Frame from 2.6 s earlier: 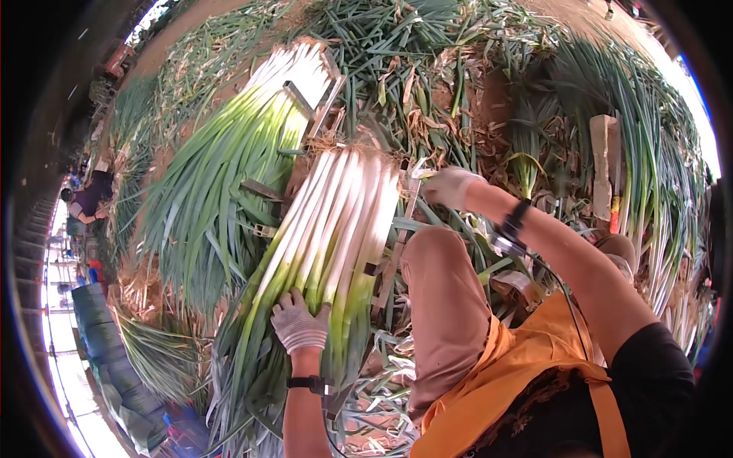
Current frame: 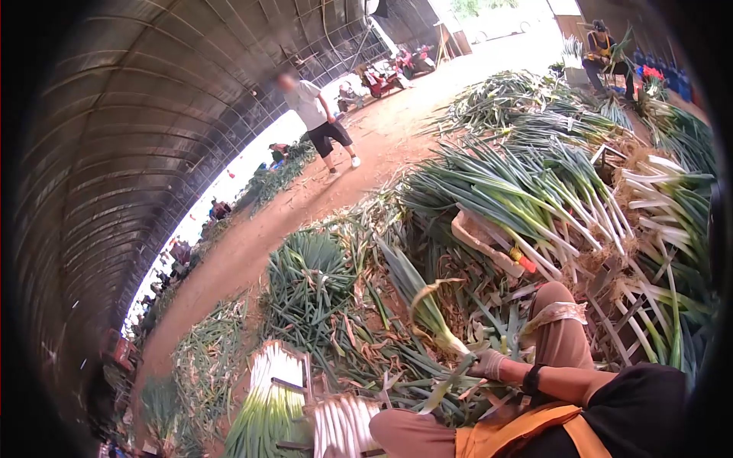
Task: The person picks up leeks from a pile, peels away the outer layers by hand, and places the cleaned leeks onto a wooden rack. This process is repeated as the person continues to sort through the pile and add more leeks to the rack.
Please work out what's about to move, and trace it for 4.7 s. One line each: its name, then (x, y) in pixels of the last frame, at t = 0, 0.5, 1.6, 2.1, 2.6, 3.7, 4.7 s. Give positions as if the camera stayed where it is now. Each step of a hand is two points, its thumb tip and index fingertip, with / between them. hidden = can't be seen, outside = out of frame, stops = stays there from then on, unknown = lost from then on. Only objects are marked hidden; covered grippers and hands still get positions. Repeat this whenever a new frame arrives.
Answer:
large leek with green leaves and white stalk: (433, 321) (404, 330) (425, 348) (392, 328) (415, 333) (421, 340) (360, 437)
left hand: (343, 439)/(350, 438) (422, 345)/(425, 329) (455, 381)/(446, 371) (414, 341)/(419, 336) (415, 350)/(431, 345) (437, 358)/(427, 360) (402, 426)/(380, 394)
right hand: (464, 370)/(465, 366) (475, 386)/(468, 380) (484, 399)/(488, 397) (459, 403)/(460, 402) (459, 401)/(465, 400) (461, 400)/(465, 392) (445, 431)/(436, 427)

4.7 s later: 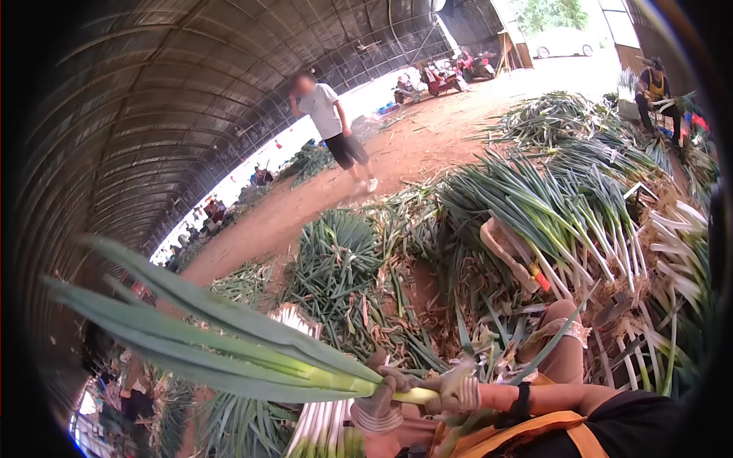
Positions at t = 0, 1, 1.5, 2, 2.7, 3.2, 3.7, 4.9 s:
large leek with green leaves and white stalk: (349, 384) (339, 360) (373, 342) (383, 332) (308, 358) (344, 340) (372, 334) (308, 346)
left hand: (388, 380)/(377, 350) (382, 352)/(362, 339) (390, 345)/(381, 328) (403, 334)/(395, 324) (324, 351)/(319, 345) (344, 345)/(349, 329) (413, 342)/(400, 332) (305, 333)/(310, 326)
right hand: (425, 404)/(418, 400) (423, 399)/(416, 370) (446, 386)/(432, 370) (449, 376)/(443, 364) (480, 395)/(478, 390) (420, 396)/(409, 375) (435, 377)/(438, 361) (443, 386)/(439, 377)

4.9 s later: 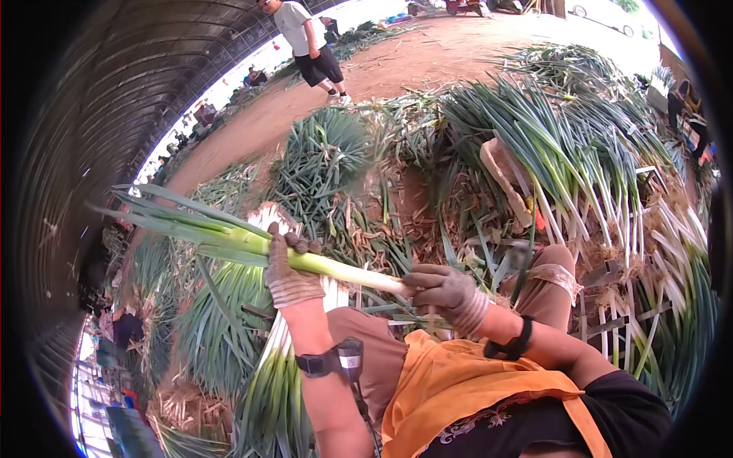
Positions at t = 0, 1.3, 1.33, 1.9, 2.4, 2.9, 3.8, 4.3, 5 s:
large leek with green leaves and white stalk: (273, 250) (377, 240) (379, 238) (392, 239) (386, 243) (403, 249) (305, 254) (334, 264) (357, 265)
left hand: (271, 234)/(279, 226) (397, 284)/(408, 265) (396, 281)/(408, 265) (397, 273)/(410, 266) (400, 280)/(411, 258) (410, 291)/(415, 286) (296, 243)/(303, 225) (341, 254)/(347, 251) (346, 262)/(349, 225)
right hand: (423, 313)/(420, 302) (436, 333)/(431, 326) (436, 332)/(430, 326) (441, 331)/(432, 330) (439, 341)/(432, 336) (437, 344)/(430, 337) (418, 318)/(413, 312) (426, 321)/(413, 312) (466, 296)/(454, 294)

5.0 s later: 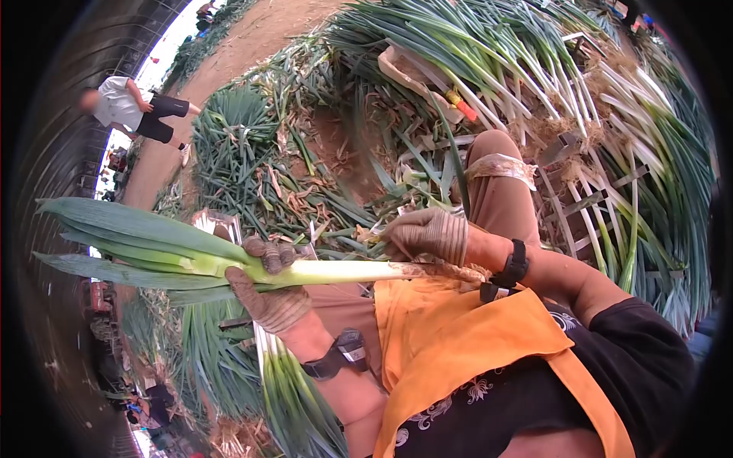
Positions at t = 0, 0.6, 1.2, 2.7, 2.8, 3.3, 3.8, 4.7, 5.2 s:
large leek with green leaves and white stalk: (246, 270) (251, 272) (250, 275) (186, 304) (174, 309) (227, 258) (259, 258) (271, 217) (268, 234)
left hand: (226, 280)/(223, 229) (230, 276)/(224, 233) (230, 283)/(225, 234) (162, 306)/(158, 274) (154, 311)/(150, 278) (213, 278)/(232, 251) (273, 241)/(294, 239) (416, 313)/(421, 301) (285, 261)/(300, 251)
right hand: (396, 240)/(385, 240) (394, 270)/(385, 263) (394, 286)/(386, 270) (444, 243)/(443, 236) (442, 227)/(441, 220) (342, 288)/(337, 273) (379, 300)/(370, 290) (377, 274)/(370, 263) (385, 289)/(376, 280)

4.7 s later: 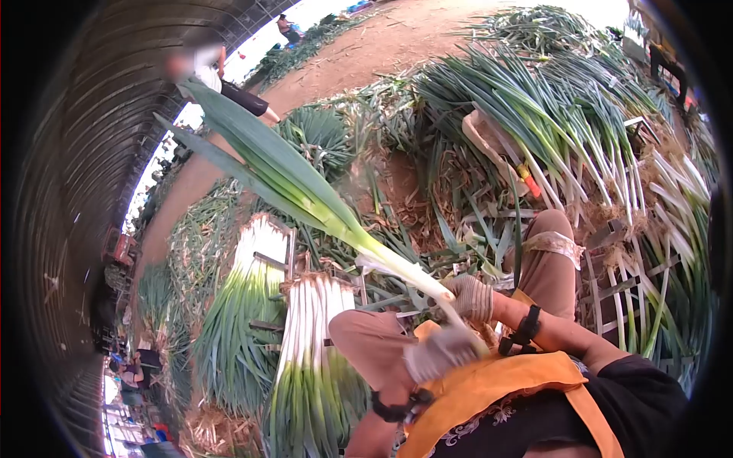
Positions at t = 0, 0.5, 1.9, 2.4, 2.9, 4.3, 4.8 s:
large leek with green leaves and white stalk: (357, 239) (354, 253) (338, 285) (258, 301) (228, 297) (293, 273) (314, 322)
left hand: (469, 350)/(477, 341) (374, 280)/(384, 276) (365, 279)/(356, 262) (254, 288)/(260, 272) (212, 271)/(218, 275) (282, 262)/(284, 261) (318, 308)/(321, 312)
right hand: (438, 313)/(433, 303) (445, 327)/(438, 318) (421, 304)/(414, 299) (445, 333)/(435, 334) (420, 282)/(420, 267) (475, 325)/(475, 324) (469, 337)/(473, 324)

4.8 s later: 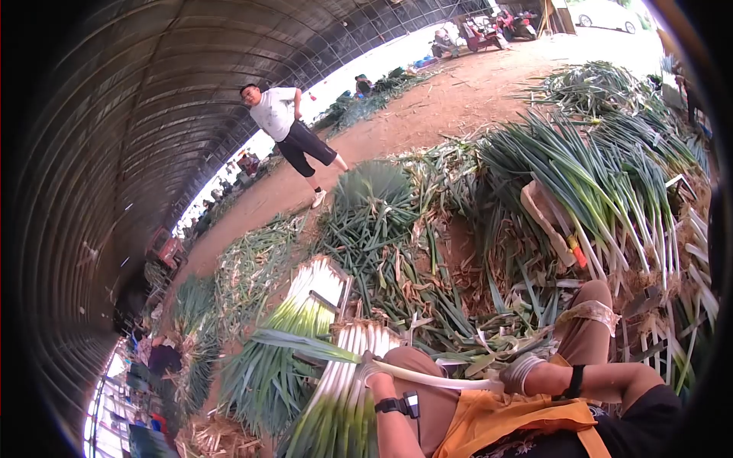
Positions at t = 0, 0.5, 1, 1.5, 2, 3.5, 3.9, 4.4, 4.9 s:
large leek with green leaves and white stalk: (364, 362) (358, 358) (368, 357) (307, 414) (337, 424) (304, 407) (309, 405) (310, 401) (313, 392)
left hand: (367, 351)/(370, 355) (361, 351)/(366, 352) (368, 352)/(366, 339) (298, 414)/(286, 406) (328, 423)/(334, 420) (306, 415)/(297, 411) (309, 415)/(300, 408) (312, 416)/(304, 410) (317, 403)/(303, 399)
right hand: (504, 392)/(510, 382) (583, 364)/(578, 362) (479, 388)/(465, 363) (523, 305)/(525, 303) (396, 363)/(386, 362) (368, 376)/(364, 373) (365, 369)/(362, 367) (341, 351)/(332, 347) (342, 349)/(335, 347)

